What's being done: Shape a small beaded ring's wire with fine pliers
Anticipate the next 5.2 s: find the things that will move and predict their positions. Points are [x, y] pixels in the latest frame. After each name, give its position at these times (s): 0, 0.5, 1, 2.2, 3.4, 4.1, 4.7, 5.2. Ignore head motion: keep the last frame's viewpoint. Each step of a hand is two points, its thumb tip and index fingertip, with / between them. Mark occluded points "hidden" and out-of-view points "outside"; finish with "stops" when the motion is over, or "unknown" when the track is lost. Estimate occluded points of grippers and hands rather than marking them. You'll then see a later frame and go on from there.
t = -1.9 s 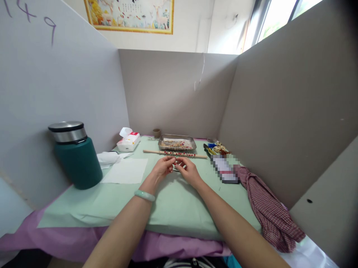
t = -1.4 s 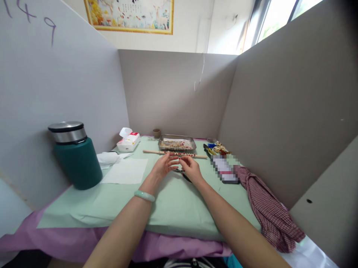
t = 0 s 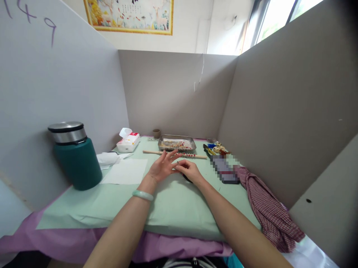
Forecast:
small beaded wire ring: [175, 166] [176, 165] hidden hidden hidden hidden hidden [183, 158]
left hand: [166, 150]/[178, 151] [164, 149]/[178, 150] [164, 150]/[181, 152] [161, 148]/[180, 149] [160, 149]/[181, 150] [162, 149]/[183, 150] [161, 149]/[181, 150] [158, 147]/[178, 147]
right hand: [177, 166]/[177, 167] [178, 165]/[178, 166] [174, 171]/[175, 171] [176, 169]/[175, 164] [175, 171]/[173, 166] [175, 171]/[173, 166] [174, 170]/[172, 160] [183, 161]/[181, 157]

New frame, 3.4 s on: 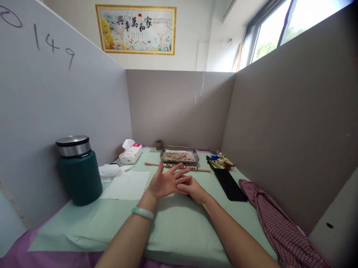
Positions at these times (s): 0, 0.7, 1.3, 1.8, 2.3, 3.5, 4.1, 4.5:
small beaded wire ring: hidden hidden hidden [185, 172] [181, 178] [182, 178] [181, 175] [180, 175]
left hand: [163, 162]/[183, 163] [164, 162]/[185, 164] [164, 162]/[184, 163] [160, 160]/[181, 160] [181, 175]/[180, 180] [184, 180]/[181, 183] [183, 177]/[181, 177] [181, 173]/[181, 176]
right hand: [178, 186]/[175, 180] [177, 186]/[176, 180] [177, 185]/[174, 174] [185, 175]/[183, 171] [180, 181]/[180, 176] [183, 176]/[184, 182] [182, 176]/[183, 178] [182, 177]/[182, 178]

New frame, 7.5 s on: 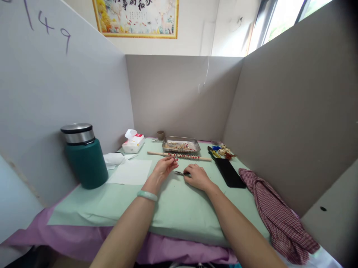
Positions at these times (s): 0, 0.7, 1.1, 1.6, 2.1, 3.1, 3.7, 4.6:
black-handled fine pliers: [185, 174] [189, 164] [184, 171] [185, 169] [185, 168] [182, 166] [182, 166] [184, 171]
right hand: [186, 177]/[185, 174] [193, 158]/[185, 162] [184, 165]/[179, 169] [183, 166]/[180, 170] [183, 167]/[181, 172] [182, 170]/[179, 170] [183, 170]/[179, 170] [183, 169]/[183, 167]

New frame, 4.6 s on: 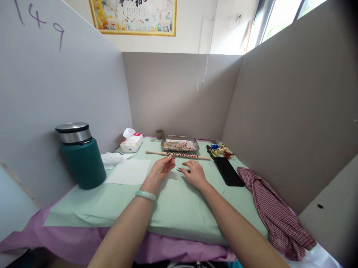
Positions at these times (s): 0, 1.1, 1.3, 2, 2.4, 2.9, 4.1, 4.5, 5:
small beaded wire ring: [172, 156] [182, 163] [182, 162] [179, 161] [180, 162] [182, 161] [179, 169] stops
black-handled fine pliers: [182, 170] [187, 176] stops
left hand: [172, 156]/[172, 157] [183, 163]/[181, 164] [182, 163]/[181, 164] [179, 162]/[177, 156] [180, 161]/[179, 155] [168, 150]/[179, 151] [168, 150]/[187, 153] [165, 149]/[185, 151] [165, 148]/[184, 151]
right hand: [182, 169]/[182, 166] [183, 163]/[183, 165] [184, 162]/[184, 164] [181, 164]/[181, 163] [181, 165]/[180, 160] [183, 163]/[182, 161] [179, 171]/[179, 173] [177, 171]/[178, 171] [180, 168]/[180, 167]

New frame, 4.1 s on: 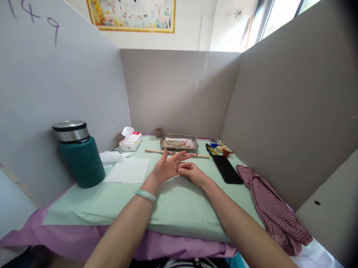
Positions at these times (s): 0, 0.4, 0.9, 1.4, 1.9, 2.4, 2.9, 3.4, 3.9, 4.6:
small beaded wire ring: [178, 167] [178, 166] [178, 165] [177, 165] [177, 166] [177, 167] [178, 166] [177, 168] [185, 158] [178, 168]
left hand: [167, 148]/[186, 151] [165, 147]/[185, 149] [164, 146]/[183, 149] [165, 147]/[183, 149] [166, 148]/[186, 151] [163, 147]/[184, 150] [161, 146]/[183, 148] [163, 147]/[184, 149] [160, 146]/[181, 148] [163, 147]/[184, 149]
right hand: [179, 169]/[178, 171] [177, 169]/[177, 170] [179, 166]/[179, 165] [180, 166]/[179, 165] [177, 171]/[175, 167] [178, 168]/[178, 169] [180, 166]/[180, 166] [178, 167]/[178, 166] [183, 164]/[182, 159] [179, 168]/[178, 167]

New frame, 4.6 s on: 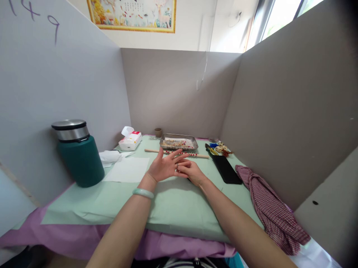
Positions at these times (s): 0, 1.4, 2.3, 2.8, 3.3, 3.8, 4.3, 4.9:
small beaded wire ring: [177, 167] [177, 167] [183, 156] [179, 160] [178, 163] [180, 163] [173, 158] [171, 157]
black-handled fine pliers: [187, 176] [187, 176] [187, 176] [187, 176] [186, 175] [186, 174] [185, 173] [191, 162]
left hand: [162, 147]/[183, 149] [164, 147]/[185, 151] [172, 153]/[180, 152] [179, 160]/[179, 162] [181, 162]/[179, 164] [182, 162]/[179, 166] [175, 157]/[174, 158] [171, 156]/[172, 156]
right hand: [178, 167]/[177, 167] [178, 167]/[178, 168] [185, 158]/[183, 158] [182, 160]/[181, 160] [180, 164]/[180, 164] [181, 163]/[180, 164] [182, 166]/[185, 165] [192, 158]/[191, 159]

